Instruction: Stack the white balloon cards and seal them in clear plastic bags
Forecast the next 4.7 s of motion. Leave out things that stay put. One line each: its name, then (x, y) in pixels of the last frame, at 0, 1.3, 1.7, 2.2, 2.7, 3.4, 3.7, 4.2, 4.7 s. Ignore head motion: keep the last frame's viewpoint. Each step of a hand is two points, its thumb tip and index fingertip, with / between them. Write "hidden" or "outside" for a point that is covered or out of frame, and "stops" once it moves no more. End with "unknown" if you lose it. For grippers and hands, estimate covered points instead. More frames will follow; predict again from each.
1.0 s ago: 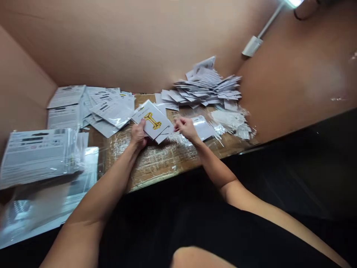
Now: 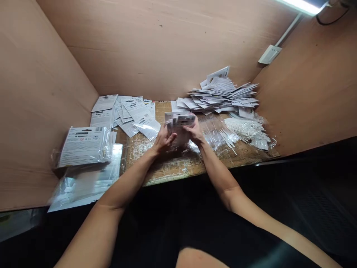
stack of white balloon cards: (179, 128) (159, 144) (169, 144) (177, 137) (174, 147) (230, 181) (213, 180) (229, 196) (221, 204)
clear plastic bag: hidden (206, 145) (206, 145) (206, 145) (206, 145) (197, 153) (196, 169) (198, 168) (214, 173)
left hand: (178, 135)/(173, 126) (162, 145)/(155, 142) (175, 151)/(168, 147) (180, 136)/(174, 136) (178, 151)/(167, 146) (189, 183)/(192, 168) (186, 189)/(179, 182) (196, 178)/(193, 179) (213, 174)/(207, 176)
right hand: (181, 126)/(185, 115) (165, 155)/(165, 138) (175, 160)/(173, 145) (175, 146)/(172, 145) (178, 155)/(178, 142) (234, 182)/(228, 178) (217, 180)/(212, 176) (238, 194)/(225, 188) (228, 204)/(217, 201)

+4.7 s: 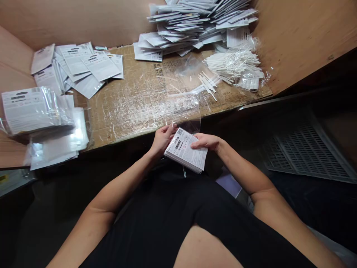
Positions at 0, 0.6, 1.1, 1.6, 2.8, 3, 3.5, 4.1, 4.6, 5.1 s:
stack of white balloon cards: (187, 150) (185, 143) (158, 110) (149, 86) (145, 91) (141, 90) (147, 94) (151, 94) (145, 90) (145, 91)
clear plastic bag: (183, 123) (173, 125) (154, 94) (136, 40) (146, 92) (143, 91) (149, 99) (150, 100) (147, 98) (148, 98)
left hand: (176, 122)/(176, 128) (166, 130)/(170, 132) (127, 101)/(139, 101) (105, 87)/(111, 69) (137, 103)/(135, 99) (139, 101)/(136, 98) (143, 86)/(139, 75) (149, 89)/(145, 77) (156, 105)/(157, 87) (157, 104)/(162, 104)
right hand: (192, 148)/(186, 148) (186, 142)/(189, 137) (159, 108)/(168, 101) (150, 90)/(163, 79) (153, 97)/(155, 97) (148, 93)/(151, 94) (156, 104)/(158, 93) (151, 121)/(154, 125) (153, 132)/(151, 122) (154, 126)/(154, 121)

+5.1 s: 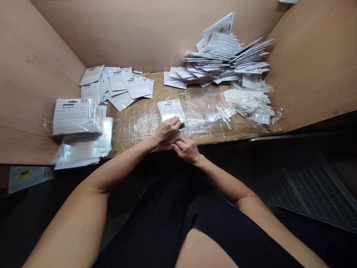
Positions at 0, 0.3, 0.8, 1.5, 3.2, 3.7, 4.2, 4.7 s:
stack of white balloon cards: (171, 112) (172, 112) (167, 110) (168, 109) (174, 126) (173, 127) (174, 128) (164, 136)
clear plastic bag: (171, 118) (173, 116) (168, 115) (169, 115) (176, 134) (173, 131) (174, 128) (164, 136)
left hand: (179, 125)/(183, 125) (172, 116)/(176, 116) (171, 118)/(173, 117) (179, 121)/(183, 102) (175, 131)/(180, 123) (168, 152)/(173, 147) (162, 129)/(161, 138) (145, 133)/(148, 137)
right hand: (173, 144)/(174, 138) (185, 117)/(184, 118) (177, 127)/(185, 121) (186, 127)/(188, 130) unknown

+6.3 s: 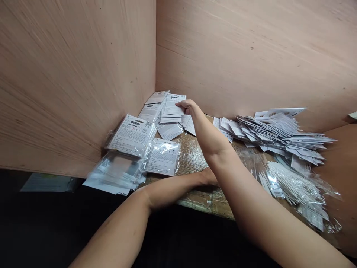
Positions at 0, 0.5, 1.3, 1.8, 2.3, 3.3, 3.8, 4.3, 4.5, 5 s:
stack of white balloon cards: (174, 106) (202, 122) (236, 146) (241, 167) (247, 164) (248, 169) (255, 178) stops
small bunch of white balloon cards: hidden hidden hidden hidden hidden hidden hidden (194, 106) (222, 125) (237, 145)
right hand: (176, 104)/(178, 104) (206, 120)/(206, 121) (238, 147)/(245, 139) (240, 164)/(248, 153) (244, 167)/(239, 158) (257, 176)/(260, 170) unknown

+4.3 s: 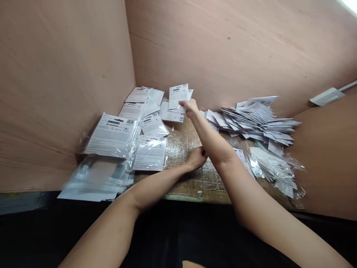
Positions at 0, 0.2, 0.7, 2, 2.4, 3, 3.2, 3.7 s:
stack of white balloon cards: (241, 160) (241, 160) (241, 160) (241, 160) (241, 160) (241, 160) (241, 160) (258, 176)
small bunch of white balloon cards: (178, 100) (206, 118) (222, 135) (209, 148) (206, 147) (202, 147) (200, 147) (209, 164)
left hand: (211, 151)/(208, 152) (191, 132)/(195, 136) (214, 148)/(210, 143) (213, 146)/(207, 140) unknown
right hand: (179, 103)/(180, 100) (210, 112)/(211, 111) (234, 135)/(227, 139) (218, 142)/(219, 133) (159, 125)/(165, 121) (214, 147)/(214, 140) (211, 153)/(212, 147) (228, 155)/(234, 155)

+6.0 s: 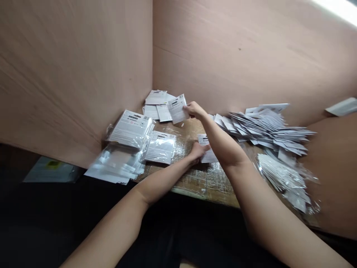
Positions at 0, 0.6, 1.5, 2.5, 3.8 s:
stack of white balloon cards: hidden (223, 152) (244, 174) (253, 229) (237, 258)
small bunch of white balloon cards: hidden (220, 150) (238, 170) (256, 230) (241, 261)
clear plastic bag: hidden (244, 176) (244, 176) (225, 177) (222, 195)
right hand: (184, 106)/(186, 110) (222, 157)/(225, 151) (231, 183)/(226, 177) (263, 235)/(255, 224) (253, 261)/(234, 248)

